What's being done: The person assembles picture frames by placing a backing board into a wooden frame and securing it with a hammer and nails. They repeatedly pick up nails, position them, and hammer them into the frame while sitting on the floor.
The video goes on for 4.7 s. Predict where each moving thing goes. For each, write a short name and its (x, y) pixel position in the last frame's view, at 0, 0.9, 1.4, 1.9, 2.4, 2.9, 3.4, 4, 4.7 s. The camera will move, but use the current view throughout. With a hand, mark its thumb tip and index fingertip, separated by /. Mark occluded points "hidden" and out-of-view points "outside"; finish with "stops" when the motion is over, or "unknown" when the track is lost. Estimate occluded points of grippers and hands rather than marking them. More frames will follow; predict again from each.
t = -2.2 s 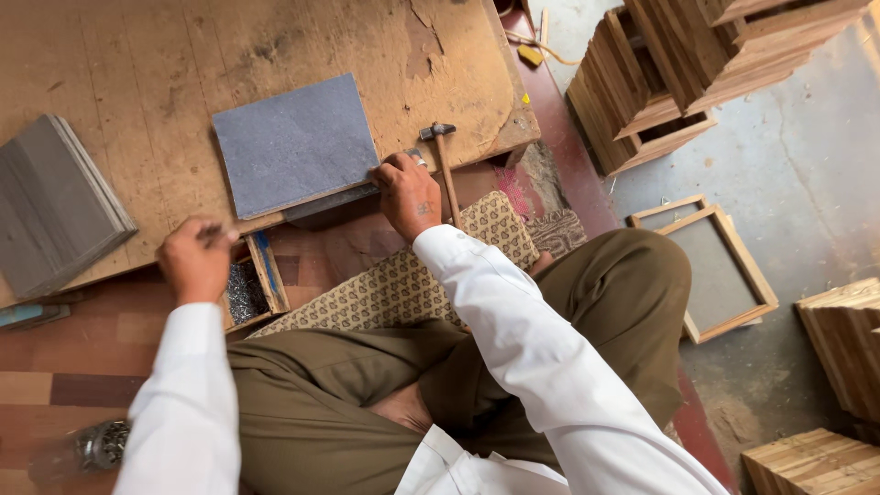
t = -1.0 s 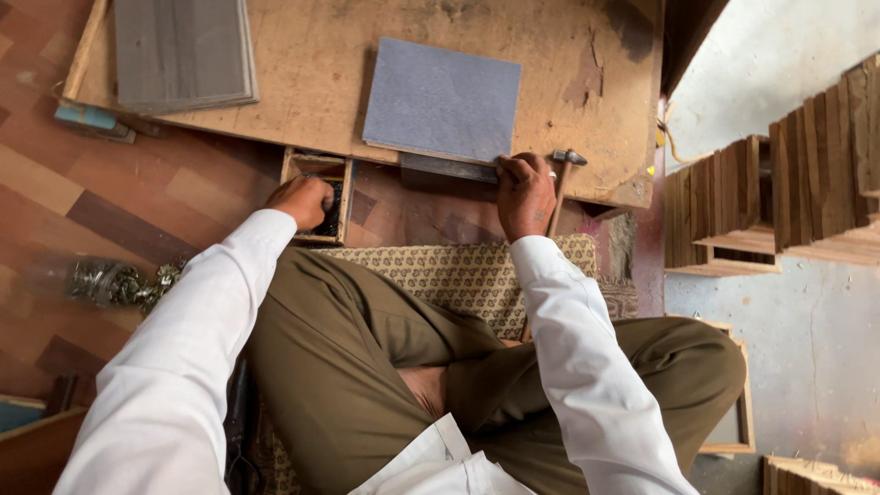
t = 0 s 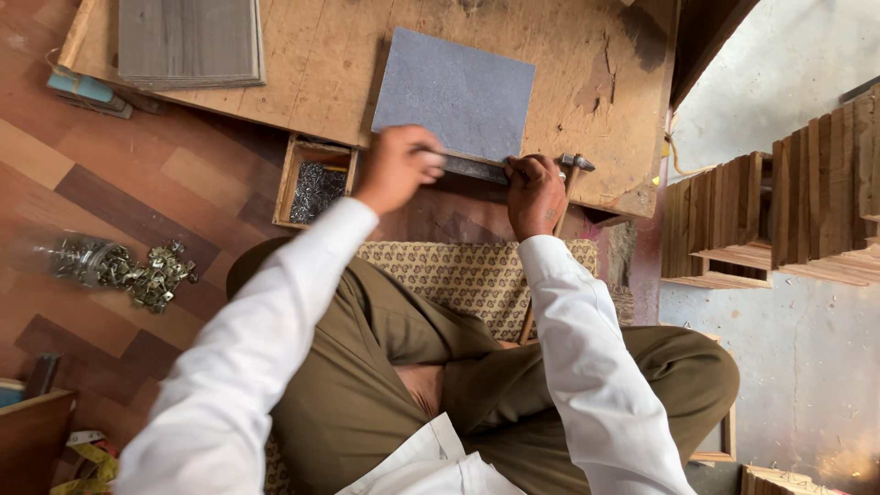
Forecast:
wooden picture frame with blue-grey backing board: (454, 95) (454, 100) (456, 100) (456, 102) (456, 101) (457, 97) (466, 102) (482, 107) (478, 111)
small hammer with wooden handle: (557, 230) (556, 236) (542, 218) (564, 210) (539, 219) (535, 223) (504, 210) (488, 208) (496, 210)
left hand: (434, 154)/(438, 155) (498, 165)/(500, 164) (500, 164)/(501, 165) (479, 152)/(488, 153) (483, 154)/(490, 150) (485, 158)/(494, 148) (405, 142)/(401, 124) (418, 150)/(404, 125) (324, 200)/(341, 196)
right hand: (511, 167)/(513, 163) (541, 273)/(537, 265) (543, 291)/(557, 277) (553, 290)/(564, 270) (542, 285)/(551, 271) (541, 284)/(550, 270) (514, 269)/(522, 256) (503, 268)/(508, 252) (502, 268)/(506, 259)

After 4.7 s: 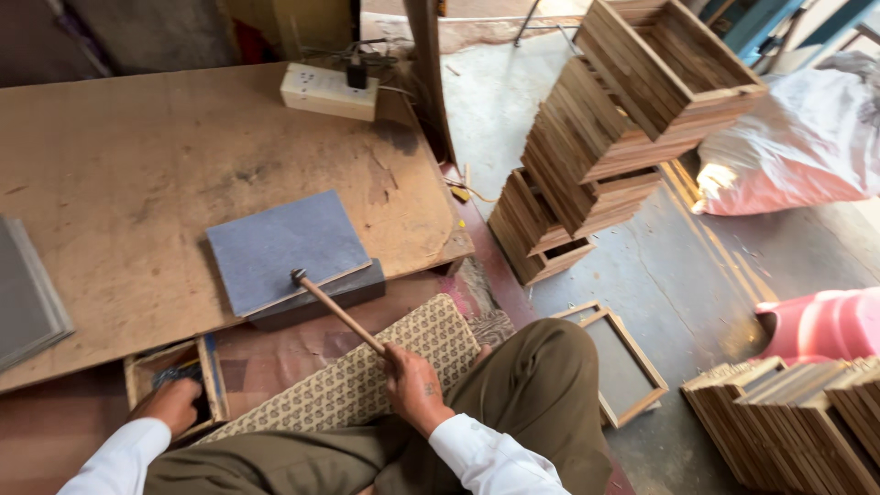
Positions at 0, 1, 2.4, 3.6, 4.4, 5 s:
small hammer with wooden handle: (345, 319) (323, 332) (322, 331) (321, 333) (292, 342) (295, 318)
left hand: (193, 399)/(212, 384) (251, 300)/(249, 298) (268, 304)/(268, 304) (273, 303)/(271, 301) (278, 300)/(274, 298) (256, 302)/(260, 291)
right hand: (383, 361)/(384, 351) (382, 364)/(382, 350) (386, 368)/(387, 354) (385, 365)/(387, 352) (378, 361)/(378, 342) (380, 352)/(380, 333)

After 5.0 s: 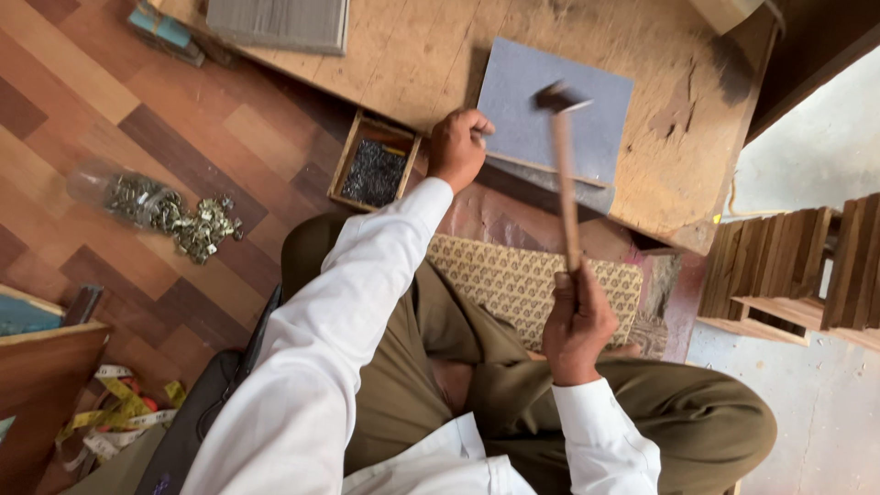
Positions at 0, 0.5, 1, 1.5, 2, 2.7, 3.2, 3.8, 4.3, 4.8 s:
wooden picture frame with blue-grey backing board: (554, 111) (553, 111) (552, 109) (563, 149) (539, 163) (548, 134) (551, 123) (546, 121) (388, 124) (434, 161)
small hammer with wooden handle: (568, 197) (537, 214) (633, 212) (639, 246) stops
left hand: (475, 137)/(487, 130) (476, 136)/(487, 130) (478, 134)/(486, 121) (514, 202)/(511, 195) (461, 126)/(450, 105) (467, 140)/(465, 133) (469, 142)/(465, 137) (467, 140)/(465, 134) (477, 120)/(478, 111) (502, 117)/(503, 107)
right hand: (561, 273)/(574, 257) (549, 272)/(554, 261) (595, 279)/(588, 265) (571, 258)/(577, 244) (646, 210)/(653, 199) (592, 206)/(603, 199) (600, 189)/(617, 182) (601, 185)/(613, 176) (446, 256)/(443, 247) (430, 301)/(427, 303)

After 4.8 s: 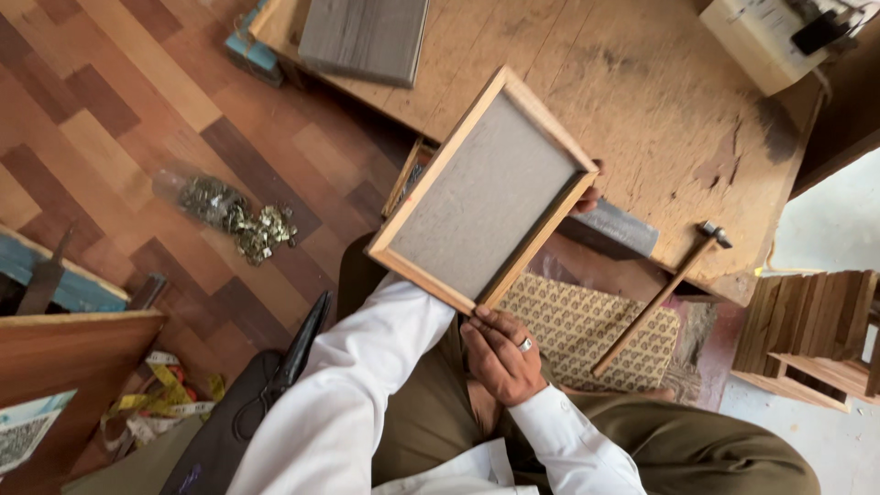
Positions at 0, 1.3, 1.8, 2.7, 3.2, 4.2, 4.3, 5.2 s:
wooden picture frame with blue-grey backing board: (483, 191) (614, 144) (581, 157) stops
left hand: (547, 155)/(548, 147) (511, 153)/(507, 145) (506, 161)/(503, 156) (415, 204)/(427, 204) (414, 205)/(430, 204) (421, 197)/(425, 199) (418, 193)/(425, 194) (604, 204)/(606, 207)
right hand: (471, 323)/(469, 324) (659, 226)/(677, 217) (625, 224)/(638, 215) stops

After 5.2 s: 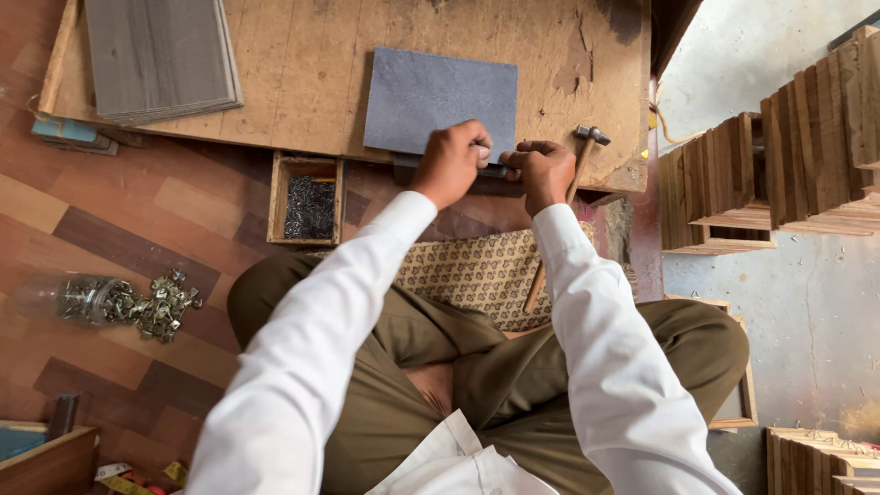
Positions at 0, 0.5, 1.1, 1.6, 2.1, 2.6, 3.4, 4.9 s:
wooden picture frame with blue-grey backing board: (441, 104) (438, 106) (438, 105) (441, 107) (442, 106) (442, 107) (441, 104) (462, 108)
small hammer with wooden handle: (567, 206) (567, 206) (543, 215) (546, 205) (531, 205) (557, 195) (530, 212) (505, 206)
left hand: (483, 146)/(486, 148) (479, 152)/(485, 152) (487, 156)/(489, 157) (491, 156)/(492, 156) (472, 149)/(484, 131) (476, 145)/(488, 128) (412, 152)/(398, 123) (315, 218)/(323, 206)
right hand: (510, 153)/(519, 146) (544, 211)/(568, 203) (540, 275)/(545, 266) (546, 279)/(558, 258) (547, 273)/(557, 254) (550, 273)/(556, 258) (538, 270)/(542, 255) (505, 261)/(513, 246)

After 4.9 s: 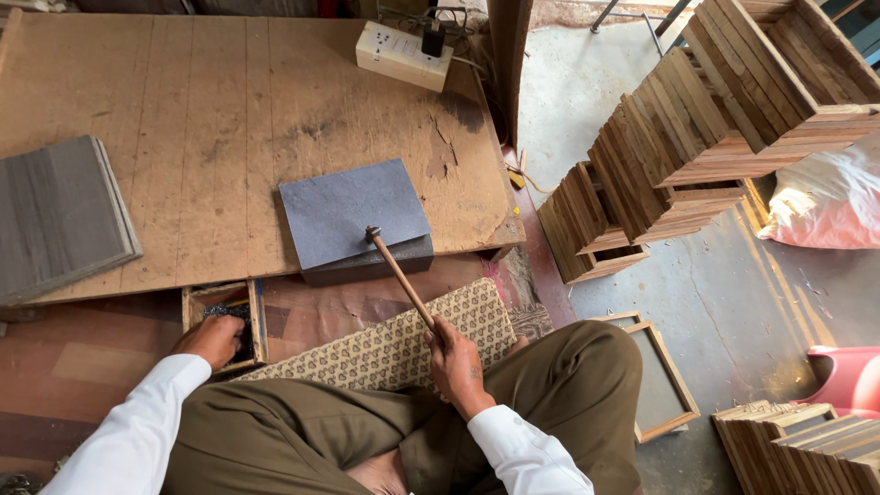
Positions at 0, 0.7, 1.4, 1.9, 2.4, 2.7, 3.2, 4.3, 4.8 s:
small hammer with wooden handle: (406, 285) (408, 280) (401, 286) (394, 285) (392, 287) (393, 287) (399, 283) (398, 289) (379, 294)
left hand: (238, 343)/(245, 328) (242, 332)/(244, 331) (239, 329)/(247, 327) (240, 343)/(252, 326) (243, 339)/(244, 329) (243, 320)/(244, 315) (281, 262)/(280, 255) (322, 259)/(320, 257) (326, 257)/(325, 258)
right hand: (428, 333)/(433, 316) (431, 334)/(435, 322) (422, 334)/(428, 319) (423, 336)/(427, 324) (415, 334)/(420, 321) (416, 334)/(422, 321) (423, 331)/(427, 318) (422, 339)/(430, 323) (413, 343)/(415, 326)

